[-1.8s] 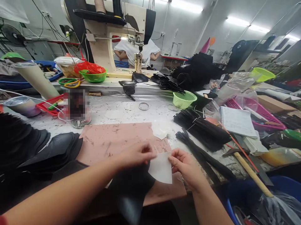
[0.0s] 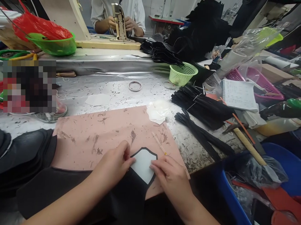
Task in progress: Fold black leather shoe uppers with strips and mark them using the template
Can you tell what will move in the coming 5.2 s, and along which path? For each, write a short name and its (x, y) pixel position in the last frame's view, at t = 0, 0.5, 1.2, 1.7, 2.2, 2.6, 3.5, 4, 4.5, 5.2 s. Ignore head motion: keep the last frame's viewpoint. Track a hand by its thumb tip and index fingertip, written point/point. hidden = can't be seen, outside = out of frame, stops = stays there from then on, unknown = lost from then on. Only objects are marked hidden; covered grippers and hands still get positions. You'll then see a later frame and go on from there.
black leather shoe upper: (101, 197) (102, 194) (118, 181) (123, 165) (123, 163) (126, 159) (126, 159) (126, 159) (126, 159) (132, 153)
white reinforcement patch: (143, 164) (140, 165) (141, 169) (134, 152) (129, 137) (136, 137) stops
white reinforcement patch: hidden hidden hidden hidden hidden (156, 111) (156, 112) (186, 120) outside outside
left hand: (132, 158)/(126, 159) (132, 158)/(129, 160) (97, 213)/(107, 189) (92, 190)/(99, 169) (105, 161)/(111, 162) (150, 116)/(150, 112) (150, 115)/(149, 111) (153, 113)/(151, 109) outside outside
right hand: (156, 163)/(152, 165) (149, 164)/(141, 158) (134, 140)/(134, 140) (98, 102)/(100, 98) (161, 105)/(160, 104) (165, 103)/(162, 104) (160, 101)/(156, 103) (194, 122)/(197, 124) outside outside

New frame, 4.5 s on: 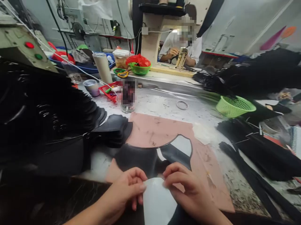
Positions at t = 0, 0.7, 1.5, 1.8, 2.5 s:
black leather shoe upper: (155, 159) (162, 156) (165, 160) stops
white reinforcement patch: (158, 201) (122, 196) (123, 181) (124, 177) (127, 172)
left hand: (149, 176)/(145, 179) (128, 169)/(131, 163) (119, 193)/(129, 189) (121, 187)/(130, 183) (124, 184)/(131, 181)
right hand: (169, 183)/(165, 181) (135, 182)/(138, 179) (140, 176)/(140, 170) (142, 173)/(139, 169) (143, 170)/(140, 169)

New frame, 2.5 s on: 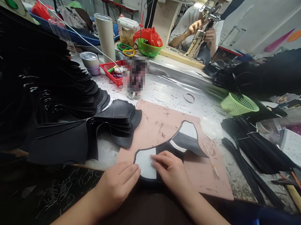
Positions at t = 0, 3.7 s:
black leather shoe upper: (168, 149) (185, 179)
white reinforcement patch: (146, 163) (150, 188)
right hand: (154, 160)/(150, 158) outside

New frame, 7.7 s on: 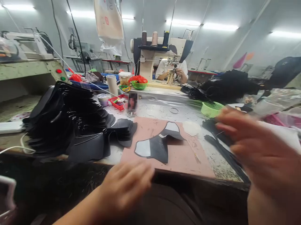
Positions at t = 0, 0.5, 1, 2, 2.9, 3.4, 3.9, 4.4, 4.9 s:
black leather shoe upper: (159, 142) hidden hidden (157, 137) (152, 105) (164, 110) (163, 128) (176, 95) (165, 114)
white reinforcement patch: (172, 127) (172, 127) (174, 124) (179, 118) hidden hidden (158, 108) hidden hidden
white reinforcement patch: (143, 148) hidden hidden (136, 142) hidden hidden hidden hidden hidden
black zipper strip: hidden hidden (228, 143) (228, 142) (171, 146) (154, 143) (153, 150) (164, 144) (164, 150)

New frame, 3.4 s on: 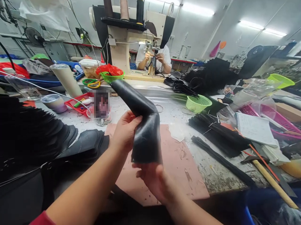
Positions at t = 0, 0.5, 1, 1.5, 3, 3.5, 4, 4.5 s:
black leather shoe upper: (146, 116) (146, 137) (160, 94) (149, 119) hidden (155, 157) (154, 156) (152, 154)
black zipper strip: (127, 199) (128, 201) (146, 185) (146, 190) (132, 194) (129, 193) (131, 193) (132, 192)
left hand: (145, 115)/(141, 112) (124, 205)/(136, 202) (142, 180)/(144, 180) (148, 185)/(146, 188) (118, 216)/(124, 209) (118, 217)/(124, 207) (122, 212)/(121, 213) (124, 212)/(129, 197)
right hand: (149, 167)/(138, 162) (152, 149)/(150, 155) (142, 104)/(142, 106) (130, 125)/(132, 130) unknown

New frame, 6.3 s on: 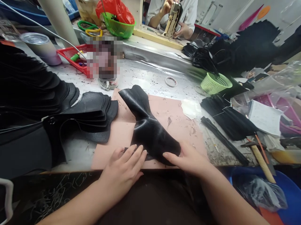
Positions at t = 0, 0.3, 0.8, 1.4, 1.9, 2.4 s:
black leather shoe upper: (150, 127) (146, 130) (145, 128) (143, 126) stops
black zipper strip: (150, 156) (137, 157) (142, 157) (146, 154) (148, 154) (151, 153)
left hand: (142, 167)/(146, 153) (136, 172)/(136, 153) (142, 173)/(140, 155) (134, 164)/(139, 155) (137, 163)/(141, 154) (142, 168)/(145, 151)
right hand: (165, 153)/(162, 150) (155, 160)/(148, 153) (154, 151)/(151, 145) (151, 139)/(150, 136) stops

